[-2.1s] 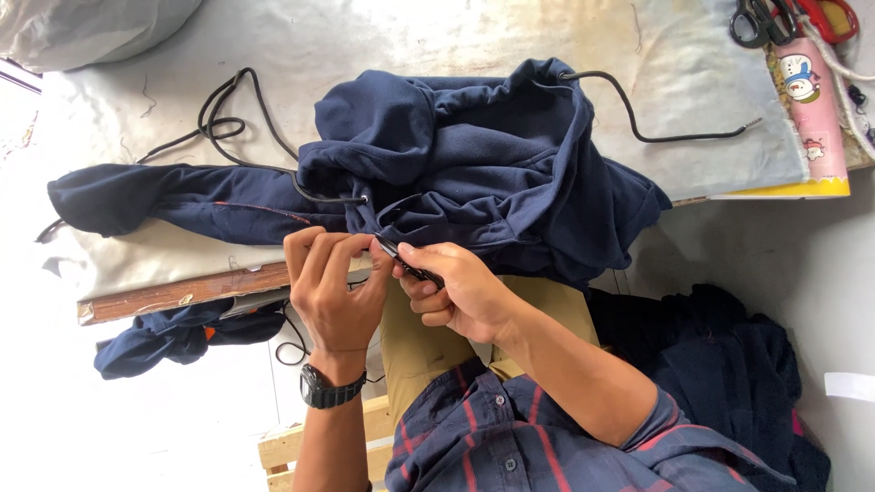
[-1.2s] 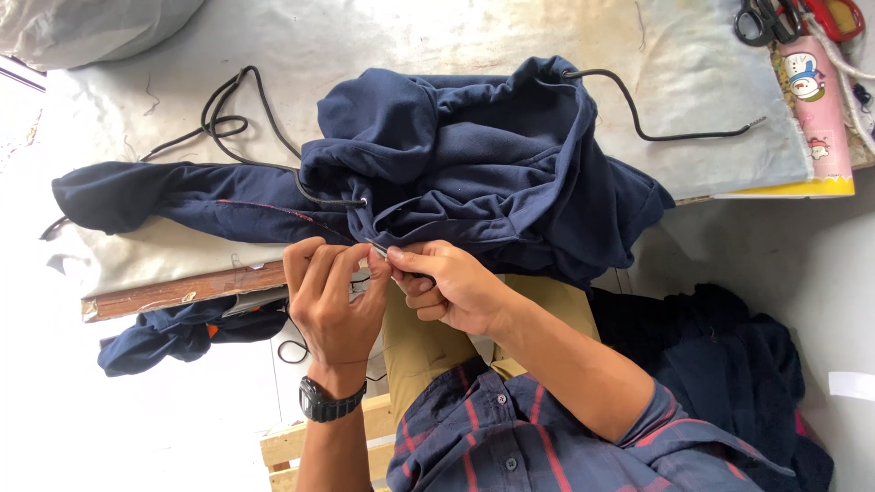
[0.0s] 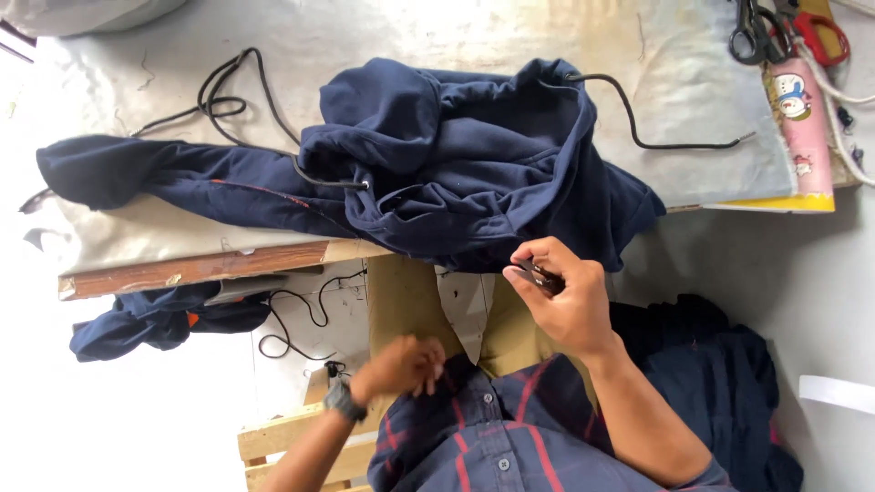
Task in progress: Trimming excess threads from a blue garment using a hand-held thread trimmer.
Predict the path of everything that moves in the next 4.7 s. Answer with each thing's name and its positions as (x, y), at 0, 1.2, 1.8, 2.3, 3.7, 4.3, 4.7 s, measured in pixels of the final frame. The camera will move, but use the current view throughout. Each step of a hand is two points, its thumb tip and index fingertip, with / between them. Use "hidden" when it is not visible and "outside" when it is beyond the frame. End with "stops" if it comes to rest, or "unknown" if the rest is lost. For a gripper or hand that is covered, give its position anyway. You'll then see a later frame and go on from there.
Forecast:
navy blue hoodie: (465, 167) (465, 167) (465, 167) (457, 173) (464, 114) (458, 119) (458, 123)
black thread snips: (536, 277) (446, 347) (551, 328) (623, 246) hidden (525, 177) (548, 167)
left hand: (448, 369)/(439, 368) (504, 412)/(505, 388) (437, 294)/(437, 296) (396, 223)/(407, 198) (323, 64)/(285, 27) (380, 178)/(376, 171) (358, 178)/(352, 189)
right hand: (508, 268)/(515, 264) (435, 352)/(414, 361) (535, 338)/(559, 339) (561, 241)/(580, 222) outside (503, 171)/(504, 167) (526, 166)/(526, 159)

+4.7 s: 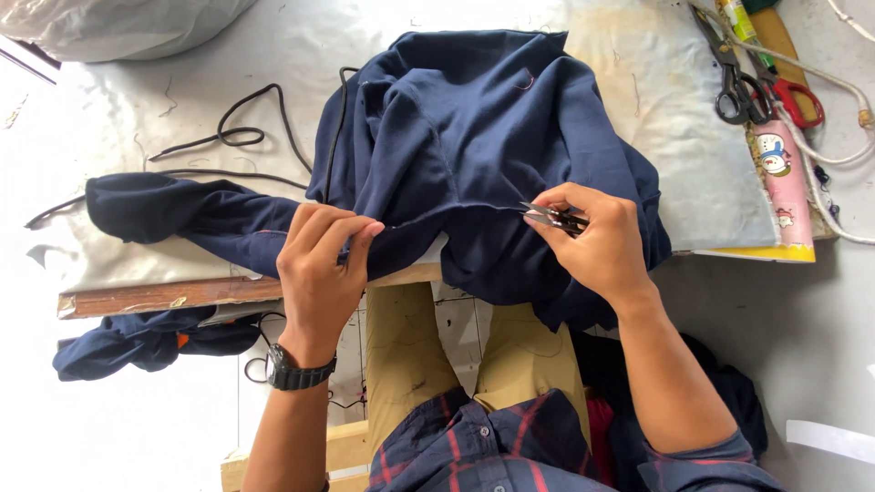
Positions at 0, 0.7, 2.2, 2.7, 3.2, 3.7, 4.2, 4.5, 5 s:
black thread snips: (554, 217) (412, 245) (407, 247) (445, 222) (425, 244) (418, 244) (405, 255) (584, 186) (701, 146)
left hand: (378, 218)/(371, 227) (367, 227)/(362, 245) (373, 243)/(374, 252) (373, 247)/(368, 258) (376, 239)/(379, 240) (356, 241)/(358, 248) (361, 271)/(353, 275) (337, 287)/(323, 281) (299, 289)/(322, 292)
right hand: (533, 215)/(534, 208) (402, 256)/(401, 234) (402, 255)/(401, 235) (435, 229)/(439, 215) (420, 250)/(419, 234) (411, 245)/(410, 239) (402, 251)/(397, 245) (558, 166)/(558, 175) (686, 123)/(688, 150)

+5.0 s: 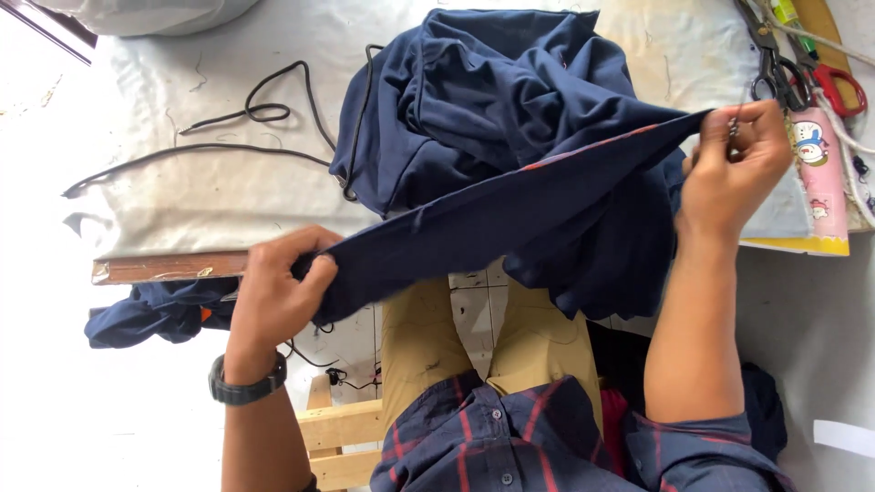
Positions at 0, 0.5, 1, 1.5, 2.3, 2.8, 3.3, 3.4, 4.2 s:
navy blue hoodie: (506, 164) (504, 157) (508, 148) (510, 150) (512, 140) (508, 146) (516, 142) (512, 144) (507, 135)
black thread snips: (734, 130) (712, 112) (538, 190) (426, 207) (510, 165) (477, 183) (463, 202) (465, 204) (520, 172)
left hand: (321, 262)/(343, 266) (324, 183)/(301, 163) (409, 168)/(410, 177) (392, 190)/(386, 212) (335, 233)/(333, 239) (419, 184)/(417, 181) (391, 178)/(393, 192) (392, 179)/(395, 195) (456, 251)/(430, 223)
right hand: (719, 105)/(720, 133) (700, 95)/(692, 121) (519, 192)/(531, 179) (422, 216)/(428, 192) (482, 165)/(495, 158) (460, 186)/(470, 178) (455, 208)/(460, 194) (455, 210)/(463, 195) (501, 179)/(512, 181)

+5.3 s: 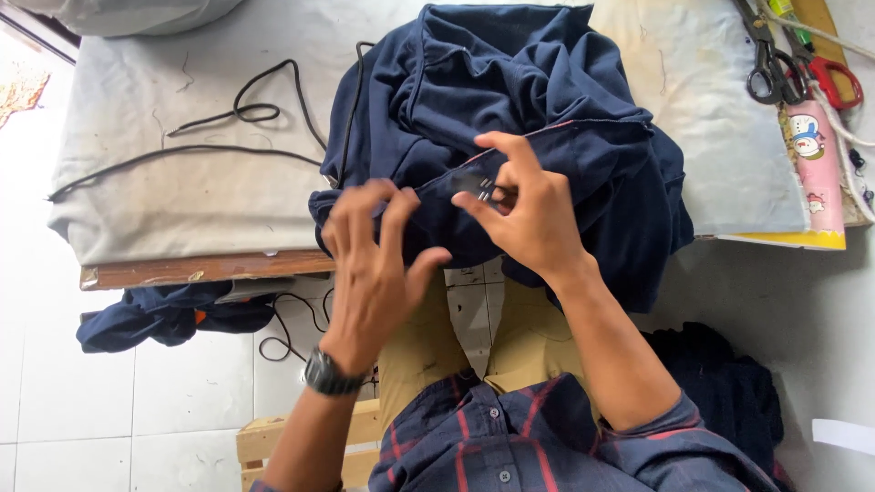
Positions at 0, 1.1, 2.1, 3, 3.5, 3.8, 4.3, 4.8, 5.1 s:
navy blue hoodie: (499, 130) (504, 150) (508, 140) (507, 145) (510, 135) (506, 143) stops
black thread snips: (485, 190) hidden (678, 140) (451, 190) (467, 172) (511, 233) (493, 267) (532, 271) (478, 268)
left hand: (450, 248)/(413, 194) (464, 230)/(472, 194) (410, 171)/(415, 181) (396, 201)/(402, 225) (446, 245)/(438, 239) (412, 201)/(424, 216) (397, 217)/(406, 234) (357, 196)/(363, 192) (396, 232)/(383, 238)
right hand: (460, 195)/(479, 143) (593, 136)/(595, 139) (676, 142)/(672, 147) (439, 196)/(445, 185) (439, 196)/(451, 160) (462, 222)/(494, 210) (466, 259)/(463, 268) (491, 275)/(490, 258) (466, 261)/(460, 225)

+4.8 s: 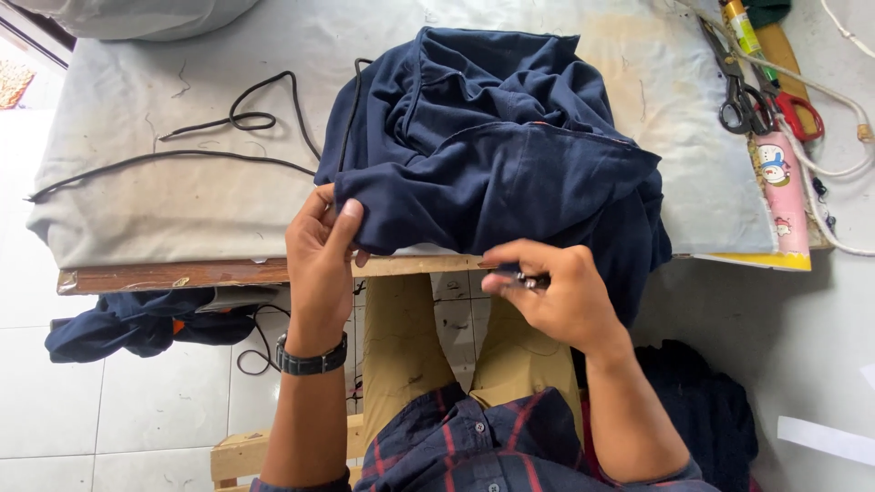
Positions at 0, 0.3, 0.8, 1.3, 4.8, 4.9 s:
navy blue hoodie: (499, 157) (501, 160) (514, 174) (482, 187) (516, 164) (513, 165)
black thread snips: (522, 280) (470, 277) (505, 349) (667, 232) hidden hidden
left hand: (353, 202)/(359, 198) (391, 238)/(378, 243) (288, 309)/(263, 338) (67, 347)/(3, 398) (278, 147)/(271, 157) (272, 149)/(264, 157)
right hand: (482, 283)/(482, 266) (458, 269)/(453, 234) (482, 342)/(497, 339) (647, 210)/(639, 209) unknown

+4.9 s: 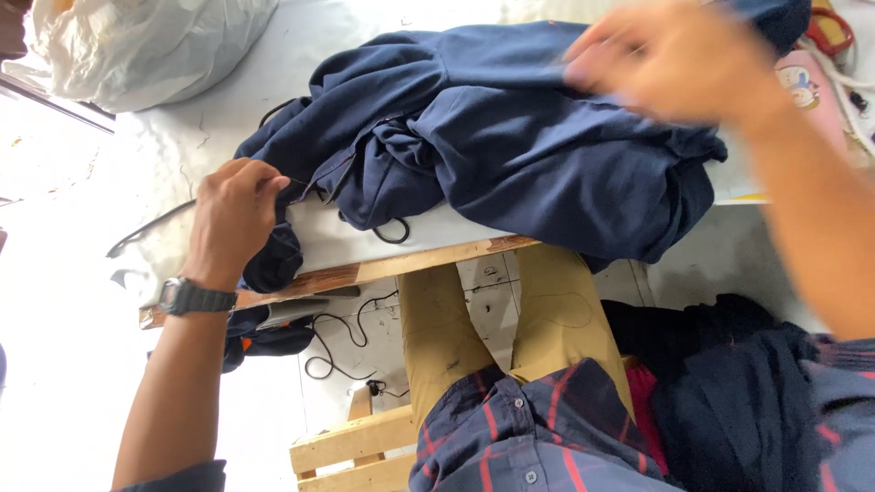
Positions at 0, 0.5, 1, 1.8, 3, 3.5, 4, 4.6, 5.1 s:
navy blue hoodie: (506, 144) (520, 126) (525, 125) (520, 120) (476, 136) (476, 181) (458, 179) (466, 180) (451, 179)
black thread snips: hidden (324, 164) (308, 170) (317, 119) (548, 204) (554, 76) (669, 111) (855, 209) (489, 77)
left hand: (282, 175)/(277, 184) (292, 174)/(294, 180) (283, 174)/(289, 182) (305, 185)/(298, 204) (302, 218)/(311, 221) (452, 128)/(419, 69) (287, 60)/(289, 72) (245, 145)/(216, 165) (367, 78)/(346, 92)
right hand: (574, 64)/(586, 68) (333, 176)/(347, 161) (310, 174)/(334, 181) (314, 129)/(324, 127) (588, 217)/(589, 206) (535, 108)/(577, 88) (632, 121)/(643, 108) (827, 206)/(835, 202) (489, 87)/(481, 64)

